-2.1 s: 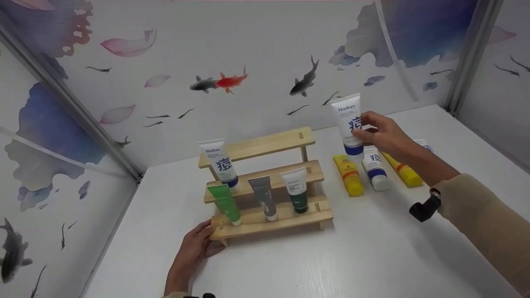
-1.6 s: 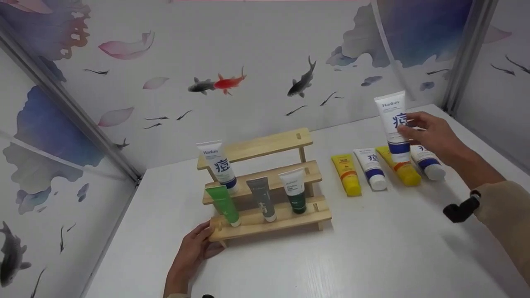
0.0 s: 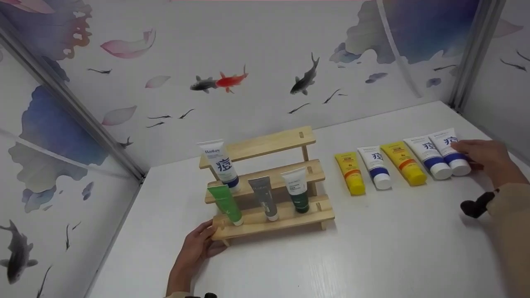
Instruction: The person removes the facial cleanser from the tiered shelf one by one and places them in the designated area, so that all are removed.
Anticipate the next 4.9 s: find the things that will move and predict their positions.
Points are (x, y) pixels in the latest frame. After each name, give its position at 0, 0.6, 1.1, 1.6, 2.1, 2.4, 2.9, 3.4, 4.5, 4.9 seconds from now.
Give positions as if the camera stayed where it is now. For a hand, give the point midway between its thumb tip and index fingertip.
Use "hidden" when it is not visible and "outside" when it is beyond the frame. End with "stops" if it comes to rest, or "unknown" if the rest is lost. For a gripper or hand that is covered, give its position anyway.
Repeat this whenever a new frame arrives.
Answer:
white cleanser tube with blue band: (220, 164) (220, 164) (220, 164) (220, 164) (220, 164) (220, 164) (220, 164) (221, 164) (241, 147) (272, 126)

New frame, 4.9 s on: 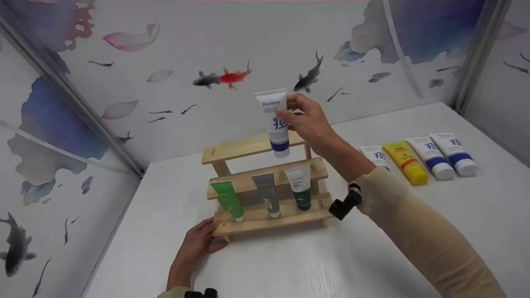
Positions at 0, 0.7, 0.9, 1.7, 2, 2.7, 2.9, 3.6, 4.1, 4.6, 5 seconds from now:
white cleanser tube with blue band: (276, 123) (328, 128) (340, 146) (366, 191) (371, 201) (371, 216) (371, 216) (371, 220) (375, 224) stops
right hand: (282, 109) (334, 113) (347, 126) (367, 165) (370, 177) (369, 194) (370, 196) (372, 200) (375, 191) (341, 175) (318, 178)

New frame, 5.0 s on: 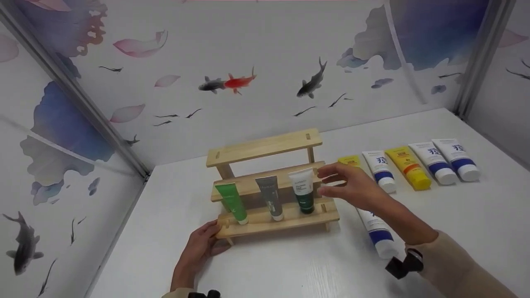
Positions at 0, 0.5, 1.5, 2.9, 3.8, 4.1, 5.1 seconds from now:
white and dark green tube: (303, 192) (303, 192) (342, 189) (401, 213) (404, 216) stops
right hand: (321, 181) (311, 186) (346, 182) (402, 205) (405, 207) (406, 206) (360, 188)

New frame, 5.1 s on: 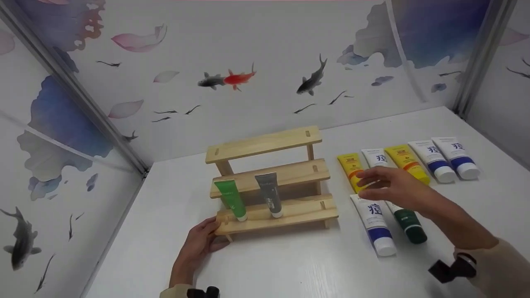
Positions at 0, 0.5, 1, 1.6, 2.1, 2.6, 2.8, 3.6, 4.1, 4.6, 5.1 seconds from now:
gray cleanser tube: (270, 195) (270, 195) (270, 195) (269, 195) (289, 190) (336, 175) (365, 170) (425, 178) (433, 190) (435, 209) (434, 213)
right hand: (359, 186) (315, 182) (285, 192) (276, 190) (295, 184) (342, 166) (370, 160) (428, 162) (434, 173) (432, 193) (433, 196)

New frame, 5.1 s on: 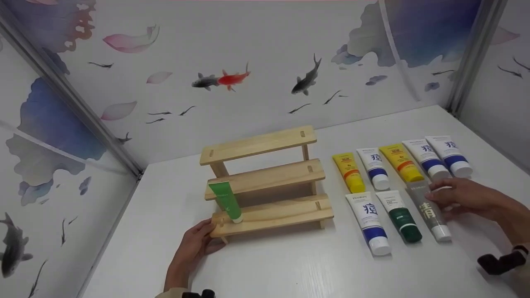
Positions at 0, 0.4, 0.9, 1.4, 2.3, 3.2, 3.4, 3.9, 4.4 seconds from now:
bright green cleanser tube: (227, 202) (227, 202) (227, 202) (227, 202) (227, 202) (227, 202) (227, 202) (230, 202) (246, 188)
right hand: (428, 194) (426, 195) (424, 185) (373, 172) (278, 181) (232, 197) (231, 196) (232, 196) (249, 183)

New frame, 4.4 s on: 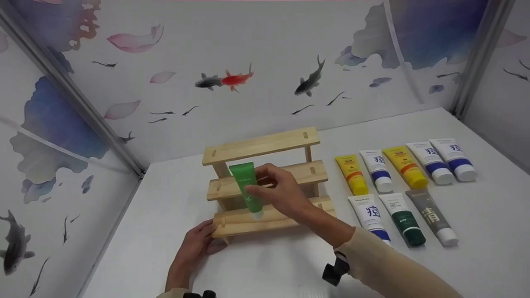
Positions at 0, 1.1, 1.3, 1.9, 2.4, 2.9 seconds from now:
bright green cleanser tube: (248, 189) (362, 178) (383, 183) (447, 171) (468, 183) (464, 205)
right hand: (251, 184) (366, 165) (388, 165) (449, 154) (467, 165) (461, 182)

